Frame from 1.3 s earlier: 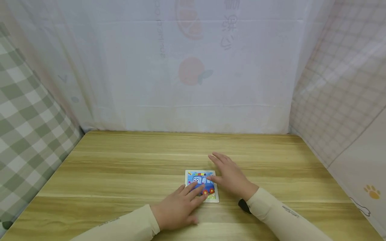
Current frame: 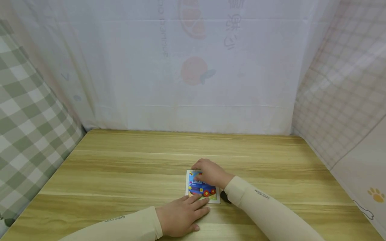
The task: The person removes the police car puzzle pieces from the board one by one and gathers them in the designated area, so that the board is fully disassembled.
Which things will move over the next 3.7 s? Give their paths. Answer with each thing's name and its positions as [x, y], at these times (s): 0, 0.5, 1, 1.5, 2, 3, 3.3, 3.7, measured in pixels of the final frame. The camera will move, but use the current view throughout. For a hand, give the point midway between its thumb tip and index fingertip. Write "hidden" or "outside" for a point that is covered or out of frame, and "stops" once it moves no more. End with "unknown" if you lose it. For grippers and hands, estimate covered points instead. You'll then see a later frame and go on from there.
light blue corner puzzle piece with a yellow detail: [194, 176] [193, 176] [193, 176] [193, 175] [193, 175] [200, 166] [212, 167] [226, 170]
right hand: [196, 176] [196, 178] [196, 178] [196, 178] [196, 177] [204, 165] [215, 164] [229, 168]

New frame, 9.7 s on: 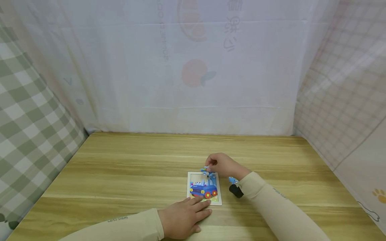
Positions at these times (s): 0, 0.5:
puzzle piece with red and yellow police lights: [206, 170] [220, 170]
right hand: [211, 170] [223, 169]

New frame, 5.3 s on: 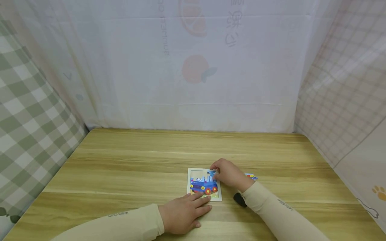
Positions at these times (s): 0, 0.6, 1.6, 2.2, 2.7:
light blue corner puzzle piece with a white detail: hidden [212, 174] [211, 173] [213, 171] [226, 167]

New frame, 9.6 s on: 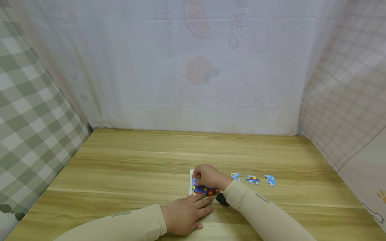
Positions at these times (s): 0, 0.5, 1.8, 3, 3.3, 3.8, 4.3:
blue puzzle piece with a yellow headlight: [195, 184] [195, 184] [196, 184] [195, 184] [196, 182] [208, 177] [230, 181]
right hand: [199, 185] [199, 184] [199, 184] [198, 184] [198, 183] [210, 176] [230, 180]

